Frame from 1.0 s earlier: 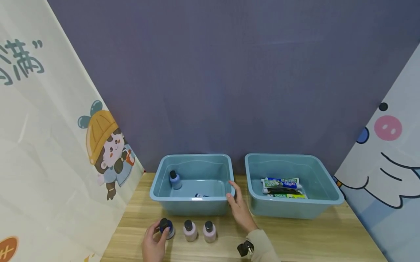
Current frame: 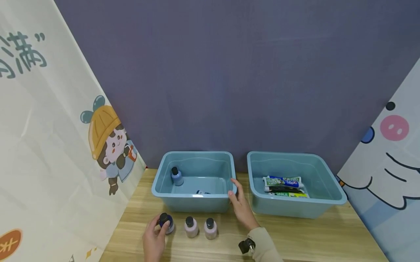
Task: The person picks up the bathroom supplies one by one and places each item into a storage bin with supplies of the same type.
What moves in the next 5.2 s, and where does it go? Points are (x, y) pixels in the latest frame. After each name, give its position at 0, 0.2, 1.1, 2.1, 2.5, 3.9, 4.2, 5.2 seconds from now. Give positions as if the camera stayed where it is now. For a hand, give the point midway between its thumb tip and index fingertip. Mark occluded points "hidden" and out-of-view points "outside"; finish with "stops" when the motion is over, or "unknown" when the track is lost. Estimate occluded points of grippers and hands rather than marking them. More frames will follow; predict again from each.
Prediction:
small blue bottle with black cap: (167, 223) (166, 222) (164, 214) (163, 207) (163, 206) (163, 195) (164, 190) (170, 183)
left hand: (165, 220) (164, 217) (162, 209) (161, 202) (160, 199) (159, 189) (161, 184) (168, 177)

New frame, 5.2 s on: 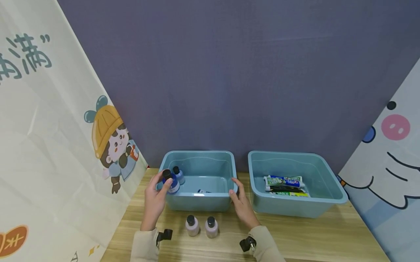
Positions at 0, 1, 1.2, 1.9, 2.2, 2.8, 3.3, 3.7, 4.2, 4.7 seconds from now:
small blue bottle with black cap: (171, 182) (175, 174) (175, 173) (179, 170) (181, 169) (182, 167) (186, 164) (189, 159) (194, 156) (193, 157)
left hand: (170, 176) (173, 168) (174, 167) (180, 163) (181, 162) (182, 160) (185, 156) (189, 152) stops
right hand: (233, 185) (233, 185) (233, 186) (233, 185) (233, 186) (233, 185) (235, 180) (238, 172) (239, 167) (241, 166)

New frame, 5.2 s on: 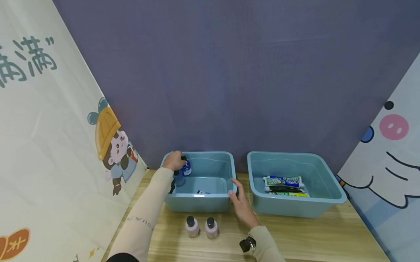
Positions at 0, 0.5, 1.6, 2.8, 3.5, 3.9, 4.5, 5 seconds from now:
small blue bottle with black cap: (186, 167) (190, 165) (203, 185) stops
left hand: (185, 161) (189, 159) (188, 161) (194, 166) (183, 182) (182, 193) (194, 209) (198, 215)

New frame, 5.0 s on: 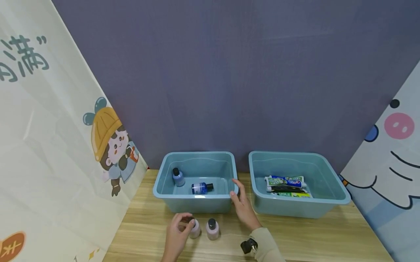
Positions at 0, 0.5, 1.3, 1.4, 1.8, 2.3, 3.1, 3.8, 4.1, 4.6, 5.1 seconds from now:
small pink bottle with black cap: (194, 229) (193, 228) (194, 228) (194, 227) (193, 227) (191, 223) (190, 218) (187, 214) (187, 213) (186, 211) (185, 209)
left hand: (194, 220) (195, 222) (196, 225) (196, 225) (195, 224) (192, 220) (191, 214) (187, 211) (187, 209) (185, 205) (184, 202)

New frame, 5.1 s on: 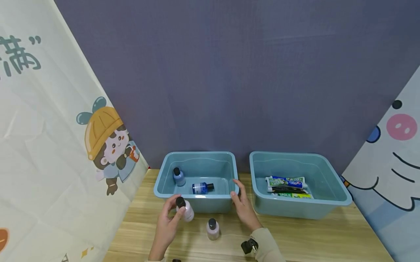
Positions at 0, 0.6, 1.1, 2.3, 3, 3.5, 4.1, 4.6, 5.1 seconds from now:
small pink bottle with black cap: (185, 210) (183, 208) (181, 205) (178, 187) (180, 179) (181, 174) (182, 170) (184, 167) (184, 164)
left hand: (184, 203) (181, 201) (179, 197) (177, 179) (179, 171) (182, 166) (185, 162) (188, 159) (189, 156)

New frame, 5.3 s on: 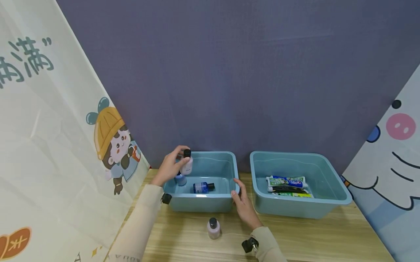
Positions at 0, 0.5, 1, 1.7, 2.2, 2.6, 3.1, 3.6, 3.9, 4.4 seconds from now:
small pink bottle with black cap: (187, 162) (188, 161) (188, 162) (188, 164) (196, 179) stops
left hand: (190, 155) (191, 154) (193, 154) (191, 158) (188, 154) (189, 163) (188, 167) (189, 171) (190, 174) (193, 183)

